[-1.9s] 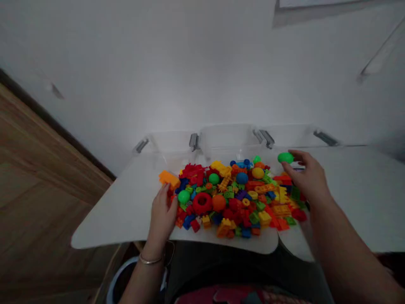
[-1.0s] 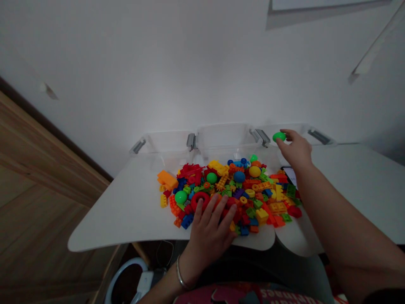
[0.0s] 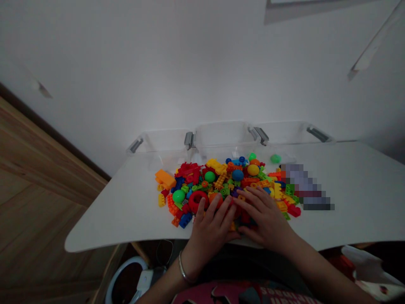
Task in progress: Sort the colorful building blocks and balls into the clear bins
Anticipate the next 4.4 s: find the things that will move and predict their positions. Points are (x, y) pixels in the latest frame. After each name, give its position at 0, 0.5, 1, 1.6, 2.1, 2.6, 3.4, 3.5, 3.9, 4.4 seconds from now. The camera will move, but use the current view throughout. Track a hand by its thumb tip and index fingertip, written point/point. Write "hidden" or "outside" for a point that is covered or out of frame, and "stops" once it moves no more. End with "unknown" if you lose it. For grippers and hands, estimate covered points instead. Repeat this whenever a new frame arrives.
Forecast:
blue ball: (237, 175) (237, 175) (237, 175) (239, 173) (264, 156) (280, 137) (282, 158) stops
yellow ball: (253, 170) (253, 170) (253, 170) (253, 170) (253, 170) (253, 170) (253, 170) (253, 170) (254, 170) (260, 159)
left hand: (242, 235)/(235, 206) (240, 227)/(235, 202) (239, 228)/(237, 209) (238, 223)/(232, 199) (235, 225)/(228, 202) (225, 221)/(223, 203) (212, 214)/(213, 197) stops
right hand: (241, 225)/(234, 201) (238, 215)/(233, 198) (244, 211)/(239, 196) (236, 178)/(236, 167) (259, 163)/(264, 150) (276, 137)/(279, 135) (284, 133)/(289, 122) (287, 134)/(288, 125) (252, 172)/(251, 165) (259, 164)/(263, 148)

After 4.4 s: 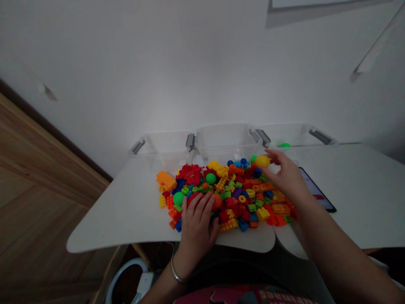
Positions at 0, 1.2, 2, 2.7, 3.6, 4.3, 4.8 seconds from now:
orange ball: (216, 201) (216, 201) (216, 201) (293, 133) (290, 162) stops
left hand: (213, 216)/(215, 198) (212, 217)/(213, 197) (212, 216)/(212, 196) (231, 228)/(217, 200) (231, 230)/(218, 202) (229, 226)/(221, 206) (227, 225)/(220, 206)
right hand: (260, 166)/(264, 150) (285, 133)/(287, 126) (218, 208)/(215, 194) (286, 140)/(293, 129) (285, 145)/(287, 141) (217, 184)/(208, 179) (211, 182)/(205, 174)

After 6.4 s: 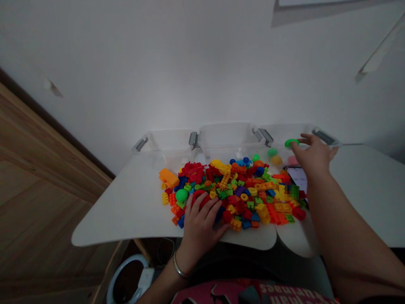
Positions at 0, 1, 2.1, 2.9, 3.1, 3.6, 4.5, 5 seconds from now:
green ball: (292, 144) (289, 155) stops
green ball: (182, 196) (182, 196) (182, 196) (232, 214) (235, 213) (294, 141) (274, 158) (274, 158)
left hand: (229, 221)/(222, 203) (232, 224)/(225, 203) (183, 198)/(180, 187) (230, 218)/(231, 210) (231, 217)/(234, 210) (224, 219)/(227, 207) (229, 220)/(228, 205) (205, 209)/(202, 196)
right hand: (291, 141)/(301, 137) (254, 200)/(253, 185) (257, 202)/(252, 189) (245, 211)/(241, 198) (234, 219)/(229, 203) (287, 145)/(294, 135) (284, 136)/(282, 129) (232, 181)/(224, 175)

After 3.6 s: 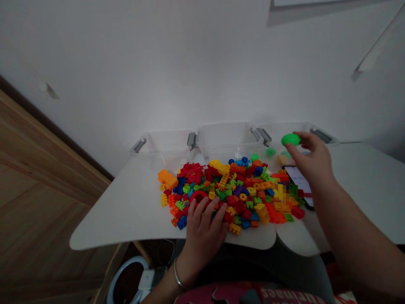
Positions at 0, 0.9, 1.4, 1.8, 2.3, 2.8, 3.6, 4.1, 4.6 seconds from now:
green ball: (290, 140) (271, 157) stops
large red toy ball with a hole: (199, 199) (199, 199) (199, 199) (200, 200) (199, 200) (199, 195) (198, 187) (217, 195) (256, 186)
left hand: (223, 220)/(226, 207) (228, 220)/(227, 205) (204, 210)/(200, 197) (194, 203)/(197, 196) (196, 207)/(199, 204) (194, 201)/(198, 198) (196, 196)/(198, 193) (213, 203)/(216, 196) (241, 236)/(248, 222)
right hand: (285, 144)/(291, 134) (281, 136)/(279, 129) (230, 181)/(223, 175) (226, 211)/(218, 199) (219, 217)/(212, 205) (221, 218)/(214, 203) (222, 214)/(216, 198) (219, 204)/(212, 180) (244, 195)/(266, 170)

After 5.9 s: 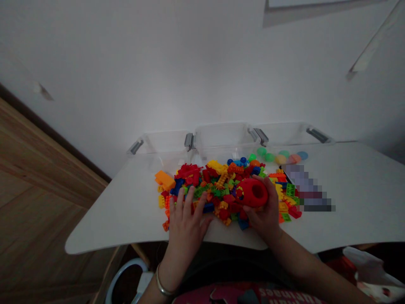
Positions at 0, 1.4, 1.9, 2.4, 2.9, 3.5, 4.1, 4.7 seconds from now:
large red toy ball with a hole: (252, 193) (249, 196) (311, 126) (287, 139) (273, 147) (279, 152) stops
left hand: (209, 215)/(206, 192) (240, 230)/(230, 197) (237, 226)/(230, 197) (234, 224)/(223, 196) stops
right hand: (242, 205)/(260, 179) (238, 208)/(258, 182) (301, 130)/(320, 114) unknown

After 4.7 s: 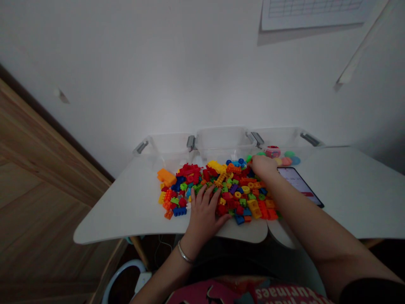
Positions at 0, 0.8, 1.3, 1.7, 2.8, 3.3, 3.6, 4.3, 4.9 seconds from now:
orange ball: (251, 165) (265, 154) (277, 136) hidden hidden hidden hidden (261, 156) (261, 156)
green ball: (249, 159) (249, 159) (249, 159) (249, 159) (249, 161) (248, 160) (249, 160) (280, 150) (279, 142)
right hand: (250, 164)/(253, 163) (262, 156)/(267, 142) (272, 140)/(288, 124) (271, 143)/(271, 140) (251, 162)/(250, 159) (250, 162)/(251, 159) (250, 163)/(249, 159) (274, 155)/(282, 147) (276, 146)/(283, 139)

